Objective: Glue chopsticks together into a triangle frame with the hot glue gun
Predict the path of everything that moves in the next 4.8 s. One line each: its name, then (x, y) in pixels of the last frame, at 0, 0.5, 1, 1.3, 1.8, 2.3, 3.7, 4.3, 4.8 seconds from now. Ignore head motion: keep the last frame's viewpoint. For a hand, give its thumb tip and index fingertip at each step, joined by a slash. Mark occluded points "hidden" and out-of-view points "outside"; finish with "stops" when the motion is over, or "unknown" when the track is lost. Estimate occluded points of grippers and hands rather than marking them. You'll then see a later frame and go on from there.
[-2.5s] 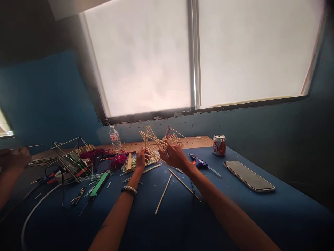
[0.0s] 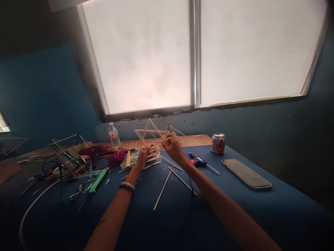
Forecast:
wooden chopstick star frame: (151, 139) (152, 148) (154, 158) (158, 160) (164, 157) (163, 156) (162, 159) (149, 155) (148, 156)
right hand: (162, 143)/(165, 140) (160, 146)/(158, 146) stops

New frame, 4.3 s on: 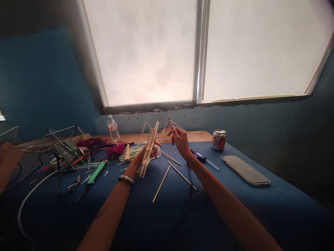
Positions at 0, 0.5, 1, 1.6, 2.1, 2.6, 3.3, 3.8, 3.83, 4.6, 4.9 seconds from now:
wooden chopstick star frame: (149, 149) (148, 150) (143, 147) (150, 139) (152, 134) (154, 138) (155, 138) (155, 138) (156, 138) (157, 139) (158, 140)
left hand: (157, 138)/(161, 147) (155, 143)/(163, 150) (155, 143)/(162, 150) (145, 138)/(153, 137) (143, 133)/(144, 131) (145, 132)/(149, 132) (146, 133)/(150, 132) (147, 134)/(151, 133) (147, 134)/(151, 133) (148, 134)/(152, 134) (150, 135)/(154, 135)
right hand: (171, 126)/(169, 134) (166, 131)/(164, 130) (166, 132)/(163, 133) (169, 129)/(169, 131) (168, 130)/(169, 132) (166, 134)/(167, 132) (167, 132)/(168, 135) (171, 129)/(171, 133) (171, 129)/(171, 133) (178, 123)/(177, 128) (182, 122)/(176, 134)

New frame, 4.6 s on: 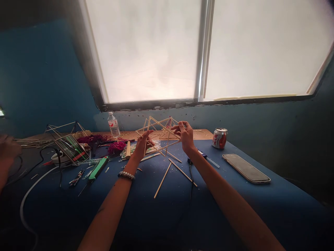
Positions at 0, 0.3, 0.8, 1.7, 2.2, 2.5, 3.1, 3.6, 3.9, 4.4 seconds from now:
wooden chopstick star frame: (158, 136) (160, 137) (165, 152) (167, 158) (167, 157) (168, 156) (167, 155) (153, 135) (149, 133) (152, 129)
left hand: (149, 131)/(154, 131) (151, 132)/(155, 133) (156, 139)/(161, 144) (158, 142)/(161, 147) (158, 142)/(162, 146) (158, 142)/(161, 147) (158, 141)/(162, 145) (142, 128)/(148, 132) (134, 128)/(141, 132) (143, 128)/(148, 132)
right hand: (180, 120)/(179, 125) (185, 119)/(178, 132) (169, 129)/(168, 132) (163, 137)/(166, 141) (165, 137)/(166, 139) (163, 137)/(166, 138) (168, 129)/(170, 133) (172, 128)/(168, 130) (165, 131)/(164, 133) (159, 141)/(162, 141)

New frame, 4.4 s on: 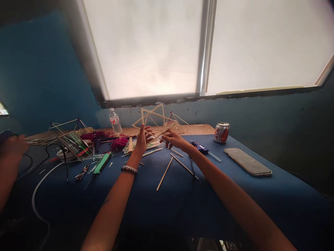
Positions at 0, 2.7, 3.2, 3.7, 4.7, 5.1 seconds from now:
wooden chopstick star frame: (153, 125) (148, 126) (149, 126) (158, 121) (148, 133) (152, 127)
right hand: (160, 137)/(164, 136) (155, 142)/(153, 142) (154, 143)/(154, 145) (161, 131)/(157, 130) (157, 134)/(158, 143) (159, 132)/(154, 135)

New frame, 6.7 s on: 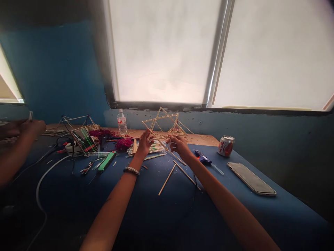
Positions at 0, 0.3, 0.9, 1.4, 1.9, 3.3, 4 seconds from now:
wooden chopstick star frame: (162, 129) (161, 128) (161, 128) (161, 128) (163, 128) (163, 127) (169, 125)
left hand: (149, 130)/(150, 132) (148, 129)/(150, 131) (148, 129)/(150, 131) (149, 129)/(150, 131) (153, 132)/(154, 131) (152, 132)/(152, 130) (157, 135)/(157, 132)
right hand: (169, 136)/(169, 139) (168, 136)/(168, 140) (168, 136)/(168, 141) (168, 135)/(168, 140) (171, 133)/(172, 138) (170, 134)/(171, 136) (176, 131)/(177, 134)

